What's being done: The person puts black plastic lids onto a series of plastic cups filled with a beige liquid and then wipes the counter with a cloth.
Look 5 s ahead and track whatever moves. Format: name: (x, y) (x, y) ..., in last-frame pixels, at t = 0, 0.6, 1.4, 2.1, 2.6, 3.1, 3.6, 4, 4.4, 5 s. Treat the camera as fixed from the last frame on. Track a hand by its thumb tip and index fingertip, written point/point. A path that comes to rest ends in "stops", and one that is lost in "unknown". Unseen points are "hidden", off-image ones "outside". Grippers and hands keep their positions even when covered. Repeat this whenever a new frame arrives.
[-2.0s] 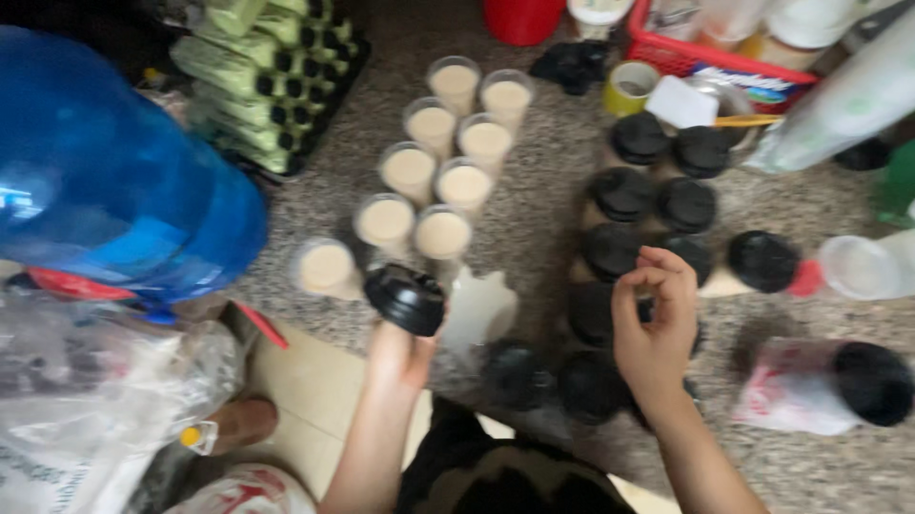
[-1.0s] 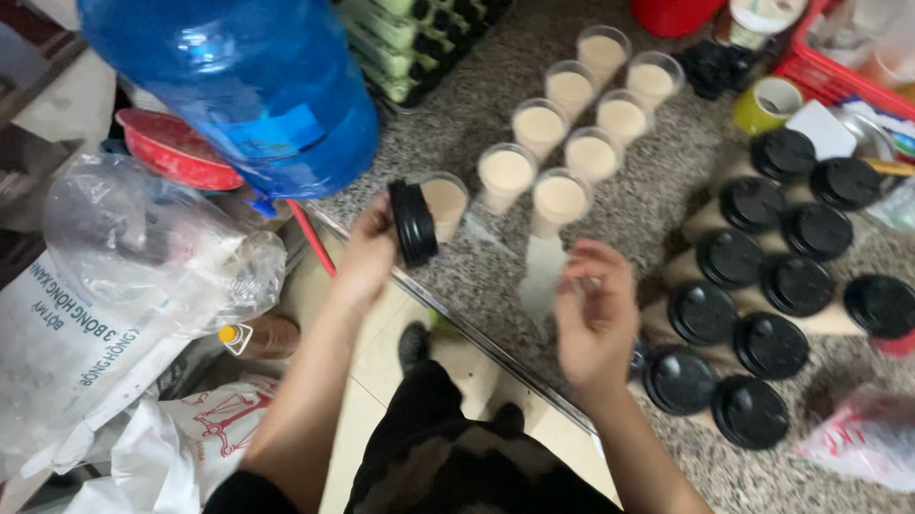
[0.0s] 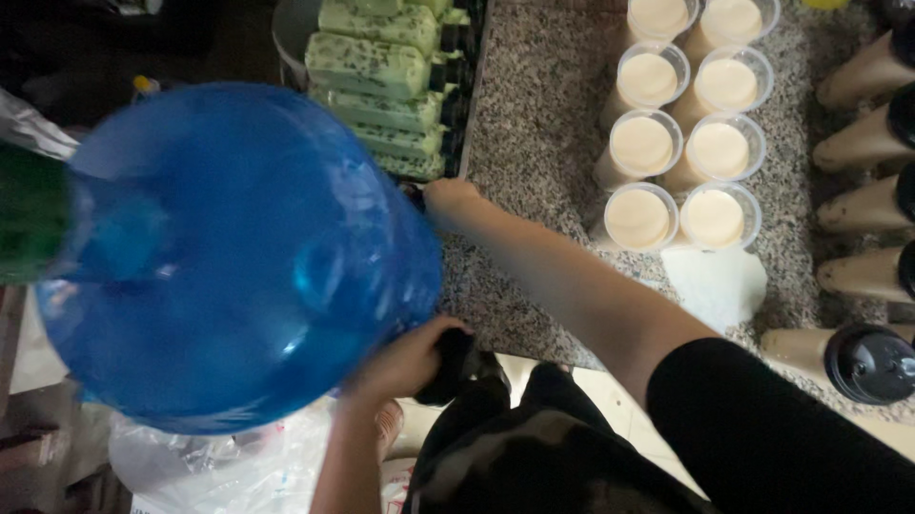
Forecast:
stack of black lids: (449, 364) (464, 339) (492, 236) (564, 245) stops
dark patterned cloth: hidden (537, 240) outside (798, 237) (735, 233) (751, 250) (740, 285) (745, 297) stops
open cup of beige drink: (711, 220) (711, 220) (711, 220) (682, 230) (677, 236) (711, 227) (715, 232) (711, 234) (700, 251) (696, 254)
left hand: (434, 355)/(466, 333) (449, 331)/(458, 304) (475, 249)/(463, 225) (748, 272)/(749, 198) (752, 276)/(762, 192) (801, 270)/(816, 171) (788, 272)/(822, 179) (789, 272)/(822, 182) (766, 290)/(807, 204) (762, 296)/(803, 205)
right hand: (436, 212)/(440, 206) (604, 244)/(599, 233) outside (802, 287)/(792, 270) (742, 266)/(733, 212) (711, 300)/(681, 275) (710, 344)/(657, 284) (702, 354)/(701, 287) (697, 352)/(715, 301) (700, 329)/(735, 289)

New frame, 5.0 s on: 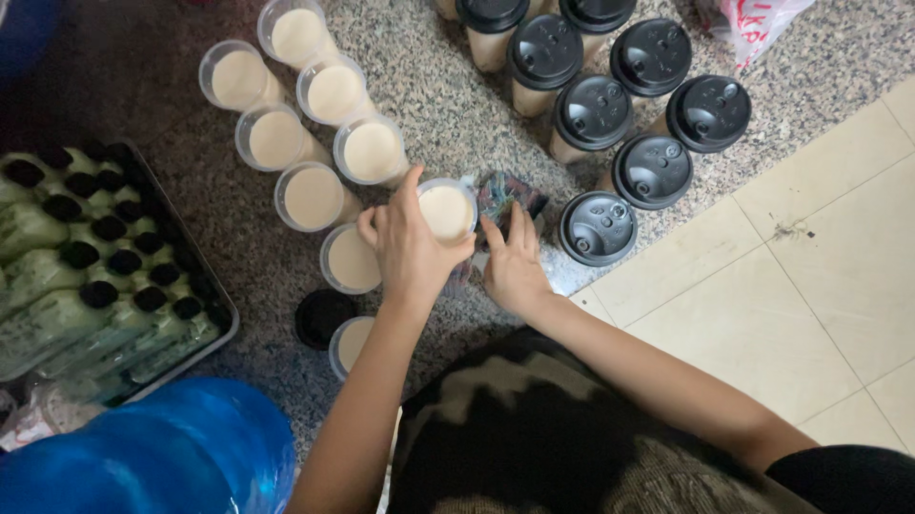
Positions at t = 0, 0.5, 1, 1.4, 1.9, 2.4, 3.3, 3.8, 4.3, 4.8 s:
dark patterned cloth: (502, 211) (497, 209) (504, 191) (500, 193) (512, 198) (496, 219) (489, 221) (494, 223) (493, 209) (484, 211)
open cup of beige drink: (445, 211) (421, 221) (427, 229) (431, 229) (448, 186) (480, 118) (487, 101) (472, 107) stops
left hand: (473, 238)/(416, 166) (460, 245)/(380, 174) (467, 254)/(387, 182) (469, 254)/(393, 181) (485, 212)/(415, 129) (510, 148)/(455, 51) (515, 129)/(444, 40) (382, 261)/(329, 232) (451, 287)/(416, 249) (486, 271)/(475, 243)
right hand: (494, 266)/(488, 215) (479, 243)/(491, 201) (469, 207)/(456, 182) (471, 230)/(455, 181) (475, 240)/(479, 202) (465, 235)/(474, 189) (461, 235)/(468, 186) (460, 232)/(471, 186) (460, 226)/(471, 183) (561, 262)/(602, 244)

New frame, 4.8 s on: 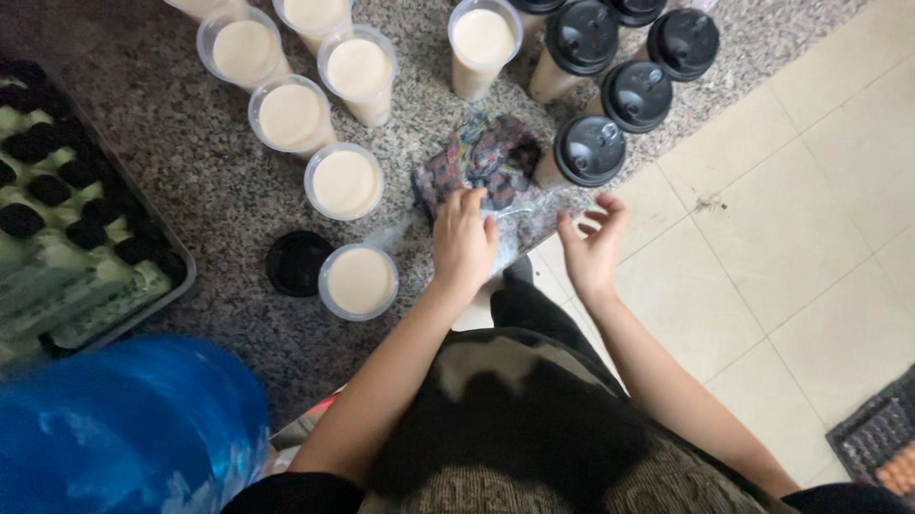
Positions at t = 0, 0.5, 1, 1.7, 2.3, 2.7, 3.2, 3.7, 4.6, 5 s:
filled cup with black lid: (586, 151) (578, 170) (582, 165) (679, 238) outside outside outside outside outside outside
left hand: (492, 218)/(481, 190) (498, 195)/(493, 184) (458, 207)/(440, 193) (576, 267)/(592, 218) (854, 309)/(898, 277) outside outside outside outside outside
right hand: (561, 214)/(600, 196) (547, 200)/(585, 153) (554, 196)/(590, 148) (630, 261)/(702, 207) outside outside outside outside outside (845, 89)/(806, 83)

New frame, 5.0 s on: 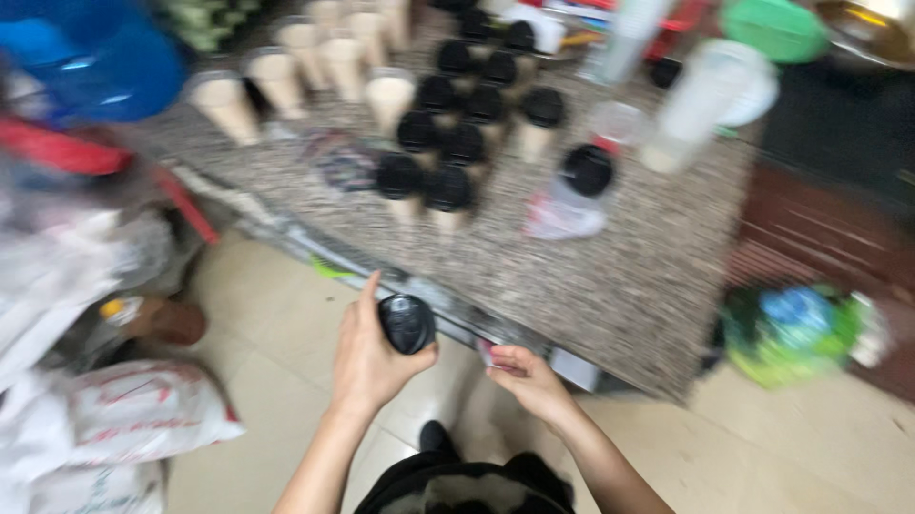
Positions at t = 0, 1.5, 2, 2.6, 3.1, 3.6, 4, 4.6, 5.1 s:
dark patterned cloth: (337, 160) (355, 189) (340, 197) (315, 182) (310, 178) (314, 172) (320, 177) (320, 160) (317, 147)
filled cup with black lid: (405, 324) (235, 103) (293, 101) (283, 108) (295, 100) (297, 99) (300, 102) (286, 112) (289, 114)
left hand: (433, 349)/(371, 271) (251, 125)/(221, 63) (300, 123)/(291, 67) (272, 132)/(294, 86) (308, 116)/(282, 83) (316, 110)/(277, 84) (313, 117)/(284, 84) (280, 138)/(294, 89) (282, 142)/(294, 88)
right hand: (489, 368)/(491, 351) (356, 186)/(370, 180) (351, 182)/(367, 186) (318, 156)/(321, 147) (301, 157)/(306, 152) (299, 163)/(301, 154) (308, 174)/(307, 164) (319, 151)/(331, 128) (287, 140)/(291, 97)

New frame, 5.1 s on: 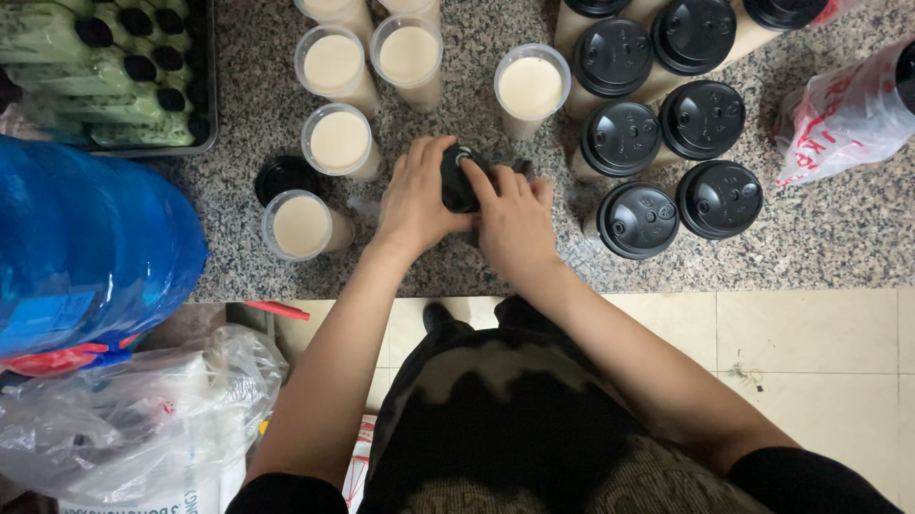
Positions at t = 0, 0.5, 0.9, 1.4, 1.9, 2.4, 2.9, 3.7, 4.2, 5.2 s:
dark patterned cloth: (497, 193) (490, 199) (495, 211) (498, 206) (477, 211) (466, 209) (461, 212) (483, 239) (413, 239) (457, 224)
filled cup with black lid: (463, 178) (462, 188) (464, 192) (450, 179) (376, 266) (332, 319) (337, 323) (311, 304) (301, 299) (315, 290)
left hand: (474, 220)/(449, 137) (463, 232)/(456, 143) (459, 235)/(459, 131) (456, 221)/(432, 130) (408, 293)/(341, 221) (373, 341)/(294, 286) (378, 345)/(300, 286) (342, 340)/(299, 257) (326, 337)/(295, 249) (336, 328)/(309, 242)
right hand: (483, 217)/(466, 159) (504, 208)/(493, 153) (525, 226)/(495, 179) (508, 224)/(520, 191) (435, 215)/(459, 172) (440, 194)/(444, 171) (436, 232)/(436, 189) (480, 251)/(490, 218) (464, 221)/(457, 207) (490, 257)/(473, 225)

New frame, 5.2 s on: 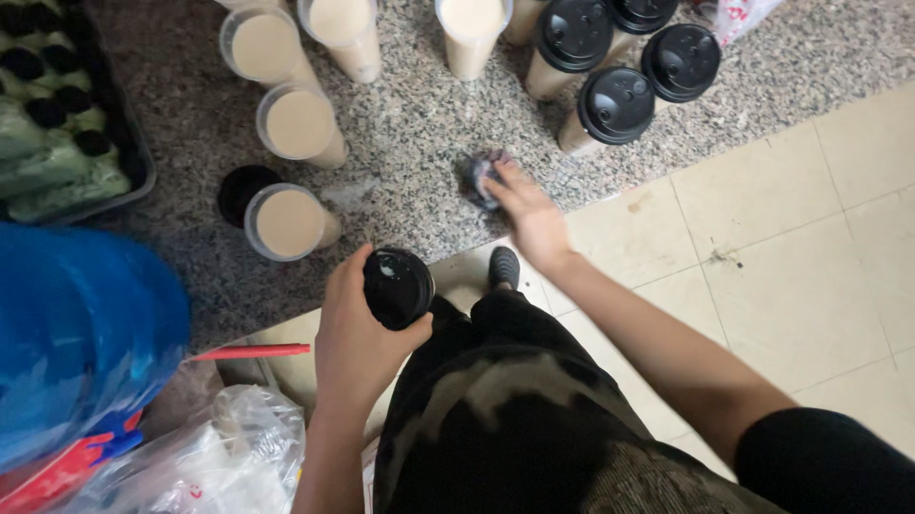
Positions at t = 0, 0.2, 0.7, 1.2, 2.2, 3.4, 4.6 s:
stack of black lids: (249, 193) (249, 193) (249, 193) (249, 193) (249, 193) (249, 193) (282, 235)
dark patterned cloth: (489, 180) (538, 178) (459, 137) (510, 164) (454, 203) stops
filled cup with black lid: (399, 287) (408, 281) (419, 296) (439, 281) (565, 151) (586, 153) (586, 153)
left hand: (427, 319)/(364, 246) (436, 313)/(376, 236) (452, 324)/(382, 249) (482, 304)/(403, 236) (578, 192)/(553, 79) (412, 219)/(339, 157) (268, 242)/(268, 227)
right hand: (514, 209)/(490, 182) (542, 213)/(533, 187) (470, 177)/(459, 127) (527, 203)/(515, 161) (664, 181)/(666, 161) (555, 175)/(570, 141) (368, 228)/(355, 208)

